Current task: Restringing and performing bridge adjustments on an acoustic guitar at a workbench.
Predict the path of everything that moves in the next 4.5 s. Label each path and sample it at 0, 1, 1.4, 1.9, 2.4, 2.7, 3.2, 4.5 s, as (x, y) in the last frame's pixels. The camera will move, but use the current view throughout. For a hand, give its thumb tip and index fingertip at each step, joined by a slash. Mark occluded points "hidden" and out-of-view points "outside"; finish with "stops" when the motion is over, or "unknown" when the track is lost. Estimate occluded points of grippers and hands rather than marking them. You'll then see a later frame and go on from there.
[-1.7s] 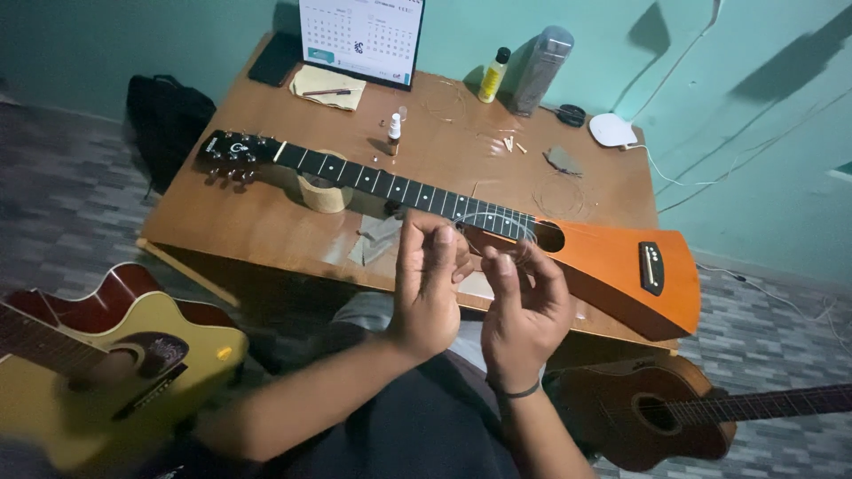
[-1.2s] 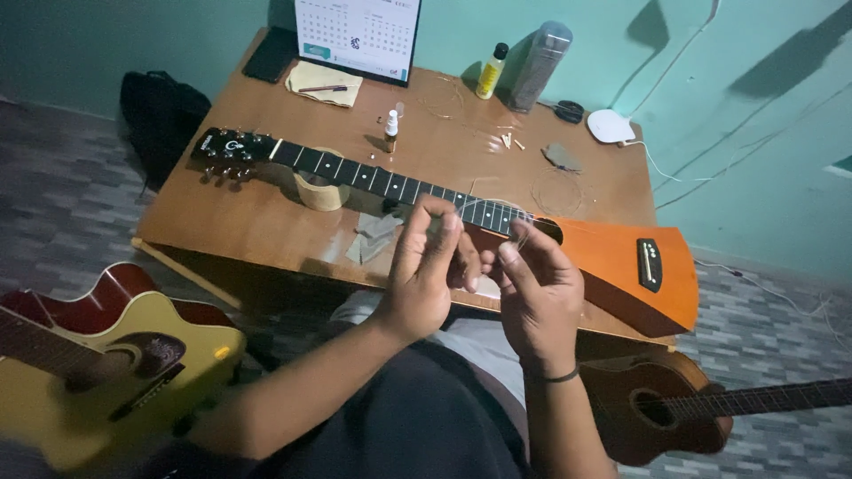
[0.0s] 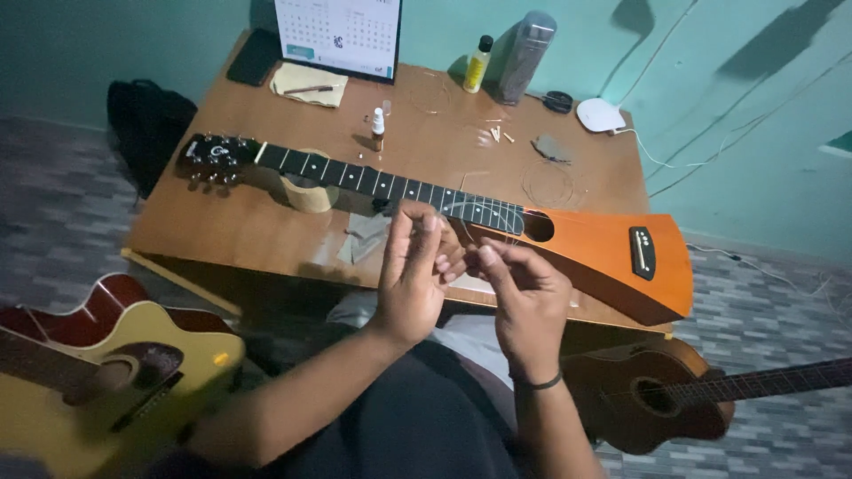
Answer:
coiled guitar string: (474, 229) (461, 237) (453, 227) (461, 228) (467, 235) (465, 233) (454, 232) (484, 239)
left hand: (431, 223)/(438, 231) (431, 217)/(445, 234) (417, 206)/(428, 219) (421, 216)/(429, 223) (427, 212)/(434, 221) (426, 218)/(438, 231) (423, 207)/(433, 219) (445, 242)/(442, 263)
right hand: (484, 252)/(483, 243) (478, 293)/(486, 246) (489, 271)/(498, 257) (485, 266)/(468, 246) (491, 269)/(475, 282) (471, 272)/(467, 267) (481, 290)/(486, 260) (520, 259)/(510, 250)

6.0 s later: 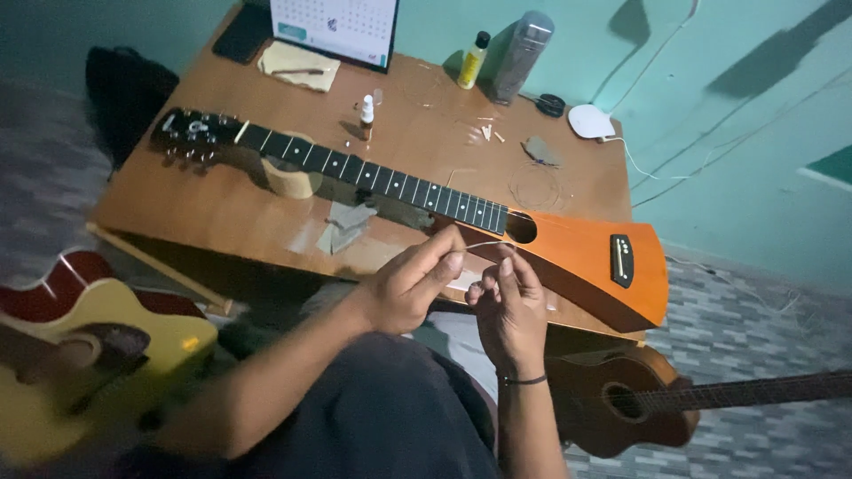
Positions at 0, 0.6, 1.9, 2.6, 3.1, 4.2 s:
coiled guitar string: (485, 246) (525, 190) hidden hidden hidden hidden
left hand: (453, 252)/(458, 275) (500, 192)/(495, 195) (211, 91)/(214, 101) (225, 103)/(218, 120) (228, 104)/(232, 122) (229, 92)/(236, 113)
right hand: (505, 263)/(499, 247) (551, 200)/(551, 188) (335, 155)/(326, 139) (308, 144)/(321, 141) (307, 142)/(321, 142) (321, 153)/(329, 147)

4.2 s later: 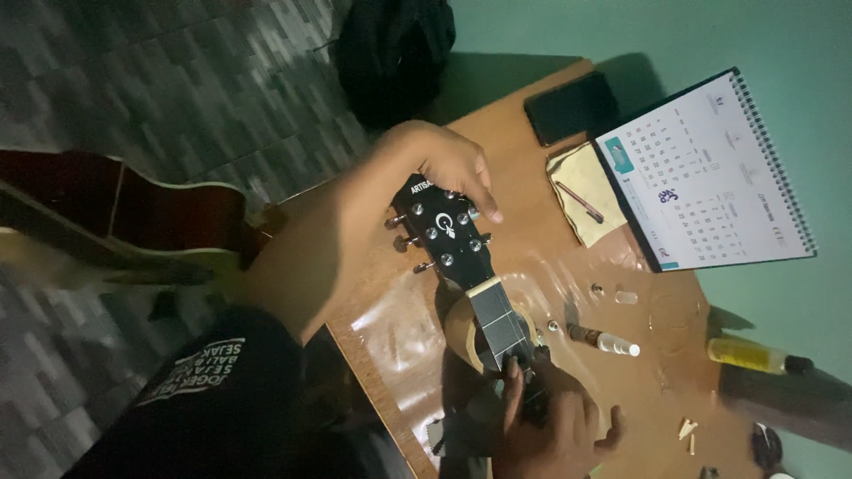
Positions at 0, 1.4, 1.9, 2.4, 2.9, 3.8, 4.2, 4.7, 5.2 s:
left hand: (500, 223)/(478, 217) (502, 223)/(477, 227) (497, 230)/(469, 214) (491, 224)/(477, 228) (482, 220)/(472, 228) (491, 229)/(470, 226) (483, 226)/(473, 232) (489, 230)/(468, 231) (491, 233)/(473, 226)

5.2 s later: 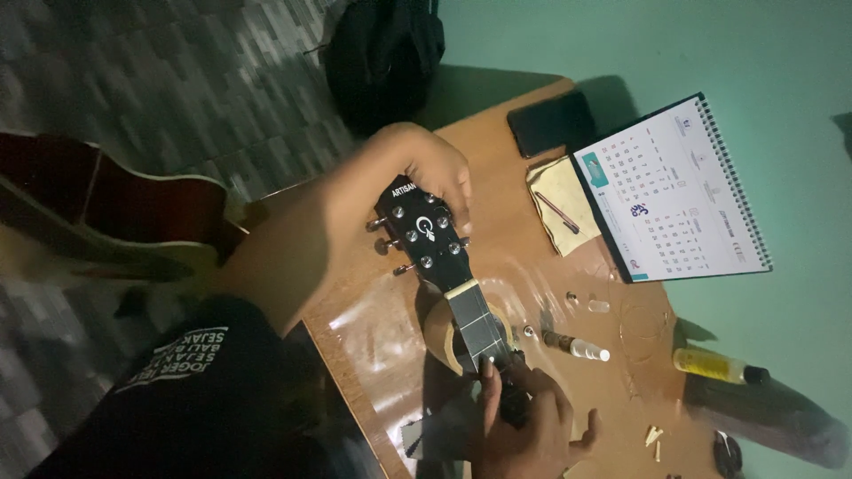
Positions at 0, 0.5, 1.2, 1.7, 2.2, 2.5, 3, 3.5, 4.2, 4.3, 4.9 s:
left hand: (472, 236)/(455, 229) (487, 228)/(453, 217) (478, 230)/(447, 230) (492, 224)/(461, 225) (486, 233)/(451, 230) (475, 240)/(442, 228) (461, 240)/(454, 230) (462, 227)/(447, 237) (466, 225)/(460, 227) (467, 231)/(456, 239) (512, 196)/(520, 184)
right hand: (494, 368)/(510, 375) (495, 367)/(512, 372) (491, 368)/(510, 380) (495, 369)/(506, 373) (494, 372)/(512, 380) (491, 370)/(505, 372) (490, 371)/(504, 389) (489, 367)/(508, 385) (495, 368)/(508, 377) (498, 367)/(507, 383) (546, 423)/(541, 428)

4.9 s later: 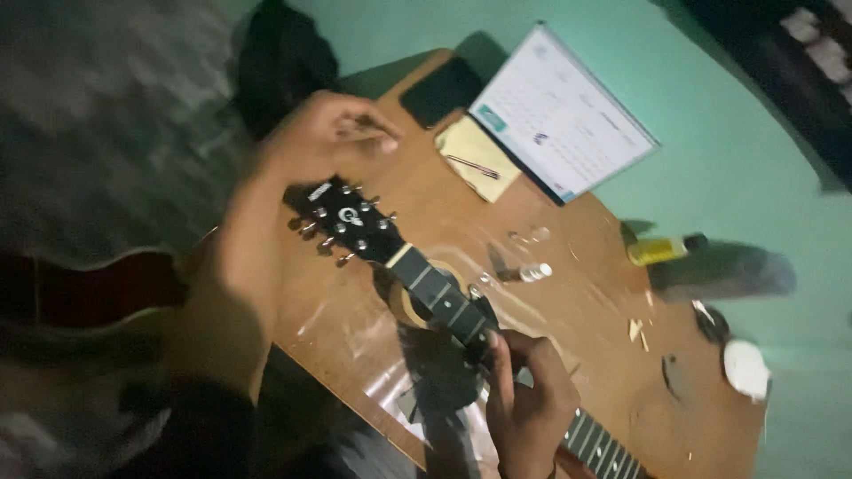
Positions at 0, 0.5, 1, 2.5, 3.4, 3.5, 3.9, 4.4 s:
green-handled awl: hidden hidden (639, 475) hidden outside outside outside outside
left hand: (398, 156)/(406, 144) (539, 478)/(495, 444) (300, 388)/(284, 389) outside outside outside outside outside
right hand: (498, 336)/(498, 343) outside outside (566, 389)/(563, 375) outside outside outside outside

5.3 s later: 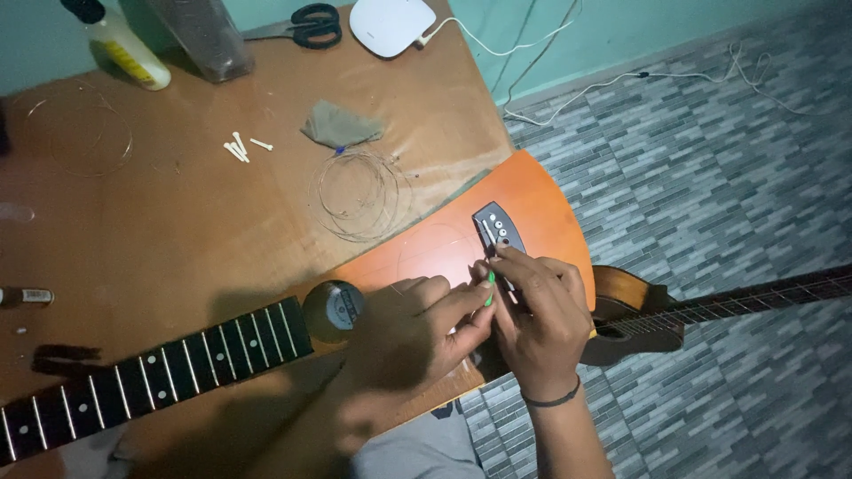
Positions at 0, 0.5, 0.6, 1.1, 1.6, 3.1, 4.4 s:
green-handled awl: (491, 281) (490, 277) (488, 278) (487, 272) (486, 271) (461, 267) (415, 246)
left hand: (484, 296)/(482, 295) (483, 294)/(475, 300) (481, 290)/(466, 311) (477, 289)/(466, 305) (477, 288)/(455, 316) (455, 274)/(442, 290) (397, 267)/(407, 260)
right hand: (490, 272)/(491, 262) (482, 276)/(490, 258) (483, 276)/(489, 258) (482, 277)/(490, 258) (479, 277)/(489, 262) (504, 236)/(505, 217) (501, 245)/(504, 240)

